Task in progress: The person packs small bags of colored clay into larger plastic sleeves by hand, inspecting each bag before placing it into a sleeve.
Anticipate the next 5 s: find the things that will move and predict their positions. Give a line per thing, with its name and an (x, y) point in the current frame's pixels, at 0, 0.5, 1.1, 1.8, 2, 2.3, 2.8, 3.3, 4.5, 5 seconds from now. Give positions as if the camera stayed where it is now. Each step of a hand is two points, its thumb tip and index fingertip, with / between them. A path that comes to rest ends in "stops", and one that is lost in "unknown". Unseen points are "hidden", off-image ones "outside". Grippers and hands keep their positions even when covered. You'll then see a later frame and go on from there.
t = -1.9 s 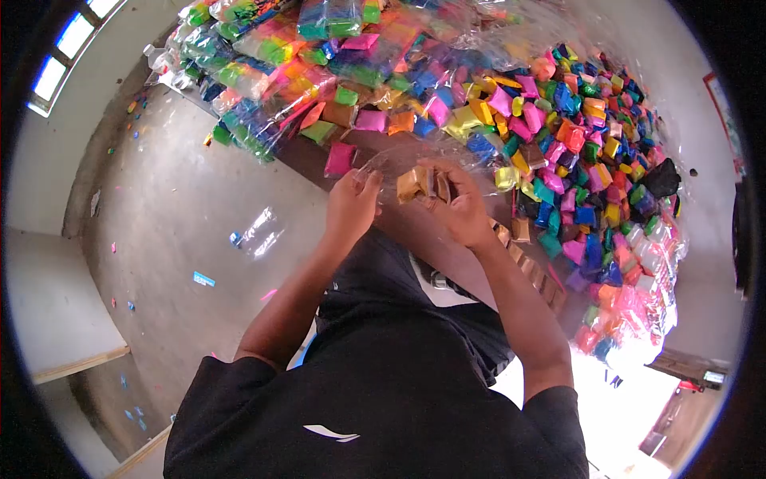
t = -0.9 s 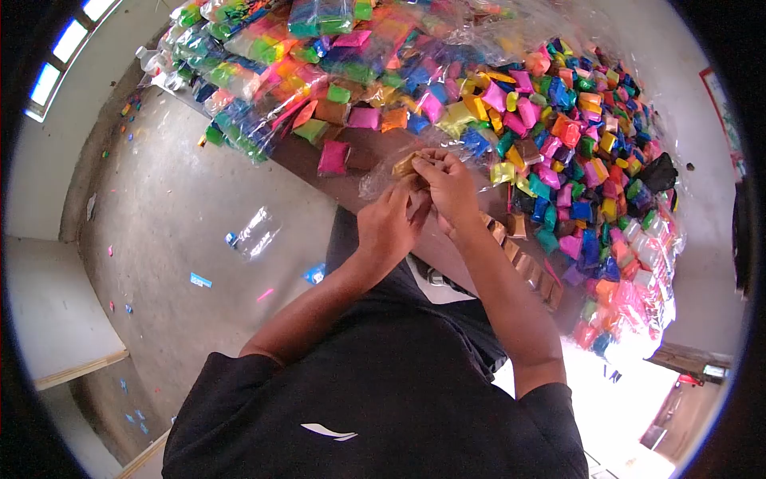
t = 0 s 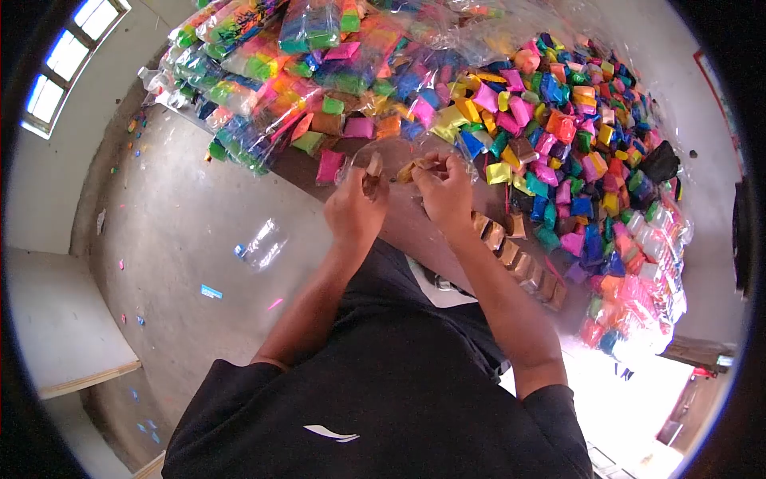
tan clay packet: (408, 172) hidden hidden (407, 210) stops
clear plastic sleeve: (393, 158) (403, 166) (415, 155) (390, 170) (391, 171) (395, 170) (397, 163) (411, 174) (438, 160) (438, 164)
left hand: (380, 185)/(366, 179) (381, 174)/(367, 162) (403, 166)/(389, 152) (399, 185)/(390, 154) (400, 188)/(391, 152) (400, 191)/(388, 150) (399, 177)/(388, 140) (398, 177)/(402, 154) (407, 182)/(427, 162) (391, 185)/(394, 180)
right hand: (417, 169)/(428, 158) (440, 164)/(451, 155) (439, 187)/(444, 169) (398, 165)/(406, 147) (404, 161)/(409, 142) (415, 152)/(425, 138) (410, 170)/(407, 152) (423, 212)/(429, 198) (474, 183)/(469, 178) (489, 184)/(484, 181)

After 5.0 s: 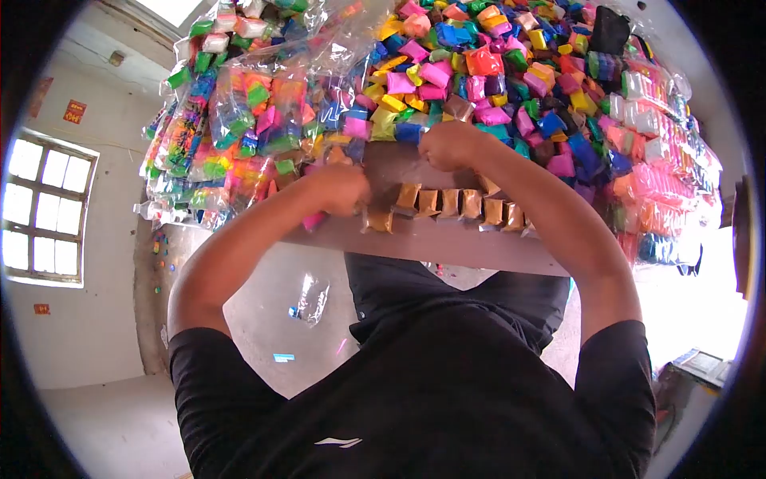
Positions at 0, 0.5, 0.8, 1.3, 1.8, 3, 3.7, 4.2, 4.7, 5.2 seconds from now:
tan clay packet: (379, 220) (379, 220) (379, 220) (382, 222) (380, 221) (435, 244) (446, 246) (444, 250) (446, 250) (437, 247)
clear plastic sleeve: (393, 165) (407, 160) (413, 162) (401, 170) stops
pink plastic sculpting tool: hidden hidden hidden (547, 198) (548, 195) (457, 264) (458, 246) (450, 256) (453, 259) (450, 263)
left hand: (350, 208)/(354, 202) (368, 184)/(363, 186) (374, 182)/(387, 167) (376, 223)/(355, 216) (390, 225)/(367, 202) (426, 210)/(447, 232) (428, 209)/(455, 239) (426, 215)/(449, 235) (433, 217)/(458, 239) (423, 213)/(446, 239)
right hand: (436, 159)/(433, 159) (470, 167)/(469, 164) (474, 169)/(464, 160) (555, 203)/(556, 197) (555, 196)/(557, 193) (463, 277)/(466, 264) (467, 259)/(473, 246) (462, 269)/(465, 255) (465, 269)/(468, 255) (467, 279)/(462, 262)

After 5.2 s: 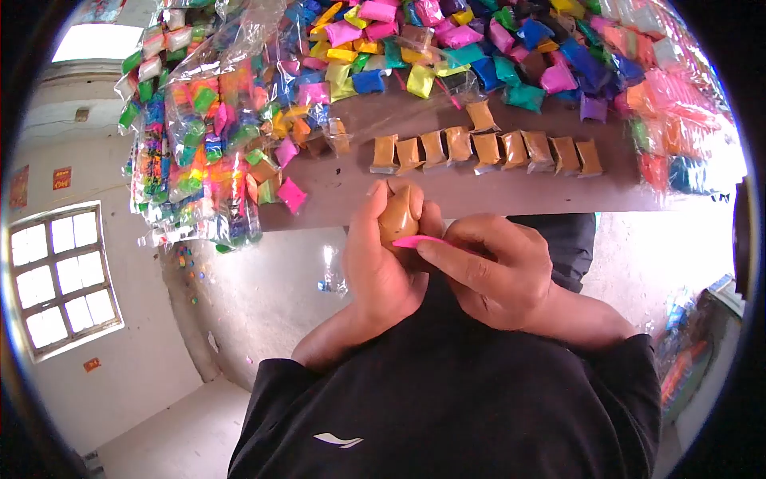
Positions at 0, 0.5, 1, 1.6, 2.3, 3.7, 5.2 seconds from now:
tan clay packet: (399, 223) (404, 232) (404, 233) (397, 232) (398, 237) (381, 211) (385, 229)
pink plastic sculpting tool: (415, 242) (407, 243) (402, 248) (396, 263) (400, 250) (416, 225) (398, 228)
left hand: (368, 185)/(408, 210) (366, 193)/(409, 218) (373, 194)/(413, 222) (367, 200)/(409, 224) (361, 199)/(407, 222) (358, 163)/(383, 192) (359, 165)/(382, 202)
right hand: (447, 255)/(426, 244) (442, 257)/(425, 244) (442, 262)/(422, 246) (438, 260)/(420, 247) (432, 260)/(416, 243) (433, 242)/(440, 223) (442, 246)/(419, 222)

